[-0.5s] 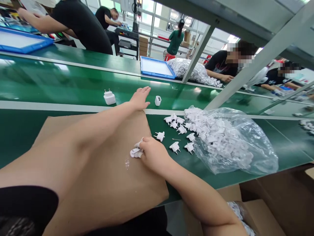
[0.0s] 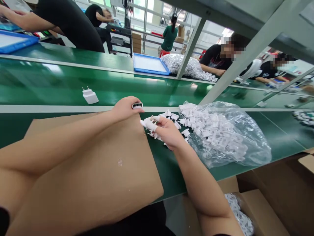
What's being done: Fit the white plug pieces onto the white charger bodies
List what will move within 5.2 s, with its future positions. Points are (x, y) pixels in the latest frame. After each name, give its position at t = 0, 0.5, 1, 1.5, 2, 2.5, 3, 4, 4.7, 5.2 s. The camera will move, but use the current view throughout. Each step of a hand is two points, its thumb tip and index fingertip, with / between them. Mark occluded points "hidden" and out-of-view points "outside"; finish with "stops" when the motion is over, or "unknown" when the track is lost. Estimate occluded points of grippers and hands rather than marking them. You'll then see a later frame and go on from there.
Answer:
white charger body: (137, 106) (116, 143) (101, 145) (98, 143) (113, 145) (116, 96) outside stops
handful of white plug pieces: (150, 127) (134, 136) (132, 141) (132, 141) (134, 141) (154, 136) (142, 131) (134, 136) (131, 135) (128, 136)
left hand: (144, 111)/(141, 107) (135, 149)/(132, 141) (131, 147)/(131, 142) (130, 147)/(131, 142) (133, 147)/(128, 147) (121, 100)/(117, 100) (125, 121)/(126, 113) (126, 132)/(125, 133) (122, 139)/(124, 131) (119, 140)/(123, 132)
right hand: (142, 126)/(144, 123) (135, 137)/(131, 132) (136, 141)/(129, 138) (137, 141)/(130, 140) (136, 141)/(132, 141) (156, 137)/(152, 130) (138, 133)/(136, 123) (131, 131)/(133, 131) (129, 137)/(127, 131) (126, 137)/(128, 133)

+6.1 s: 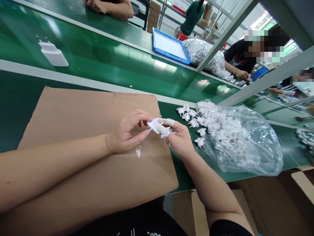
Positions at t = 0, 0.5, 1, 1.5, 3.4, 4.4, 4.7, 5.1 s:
handful of white plug pieces: (159, 128) (159, 133) (160, 134) (161, 132) (156, 124) (155, 133) (158, 130) (162, 127)
left hand: (149, 131)/(156, 123) (149, 131)/(153, 126) (145, 129)/(152, 129) (147, 130)/(153, 130) (150, 129)/(153, 125) (153, 133)/(149, 135) (153, 135)/(154, 132) (152, 128)/(149, 128)
right hand: (157, 129)/(156, 123) (159, 130)/(156, 129) (159, 130)/(157, 132) (159, 127)/(158, 130) (157, 129)/(156, 117) (155, 133)/(153, 133) (155, 131)/(157, 127) (159, 127)/(161, 123)

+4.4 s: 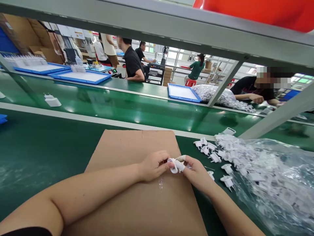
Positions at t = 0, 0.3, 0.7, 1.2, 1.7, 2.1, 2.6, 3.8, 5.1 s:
white charger body: (229, 132) (229, 132) (229, 132) (229, 132) (229, 132) (229, 132) (229, 132) (229, 132) (182, 153)
handful of white plug pieces: (176, 165) (178, 162) (181, 160) (180, 161) (181, 161) (179, 162) (180, 163) (186, 158) (195, 151)
left hand: (174, 164)/(171, 167) (175, 166)/(175, 163) (173, 159)/(170, 160) (171, 160)/(172, 162) (172, 160)/(172, 162) (172, 162)/(172, 163) (172, 162)/(171, 164) (173, 165)/(168, 167) (176, 156)/(175, 152)
right hand: (176, 164)/(174, 165) (176, 162)/(177, 159) (179, 158)/(180, 156) (177, 161)/(176, 156) (177, 160)/(178, 157) (177, 163)/(176, 158) (176, 163)/(176, 159) (183, 158)/(181, 155) (190, 150)/(190, 148)

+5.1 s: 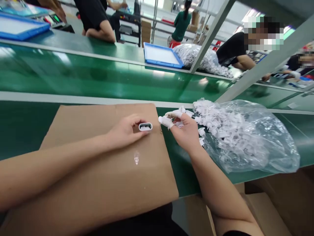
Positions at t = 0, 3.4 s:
handful of white plug pieces: (168, 121) (151, 129)
left hand: (149, 130)/(149, 125) (144, 133)/(145, 133)
right hand: (162, 121)/(163, 119) (153, 131)/(149, 122)

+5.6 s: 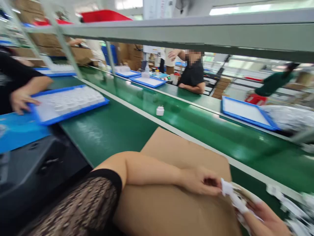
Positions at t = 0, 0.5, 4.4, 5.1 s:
handful of white plug pieces: hidden (233, 196) (226, 188) (229, 192)
left hand: (221, 197)/(220, 195) (218, 195)/(216, 197) (218, 191)/(214, 179) (220, 192)/(220, 196)

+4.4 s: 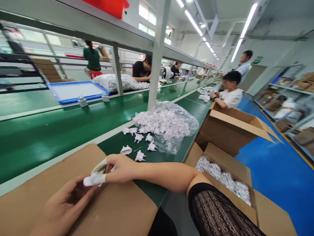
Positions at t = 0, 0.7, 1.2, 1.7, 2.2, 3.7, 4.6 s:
handful of white plug pieces: (95, 179) (98, 179) (99, 179) (99, 179) (100, 179) (100, 181) (102, 178)
left hand: (95, 187)/(92, 180) (91, 191)/(97, 190) (91, 191)/(97, 192) (92, 190)/(96, 193) (91, 191)/(96, 193) (93, 195)/(97, 194) (87, 192)/(91, 191)
right hand: (95, 188)/(91, 180) (88, 189)/(91, 181) (94, 186)/(92, 181) (95, 185)/(92, 180) (95, 185)/(93, 181) (94, 183)/(92, 176) (98, 182)/(92, 182)

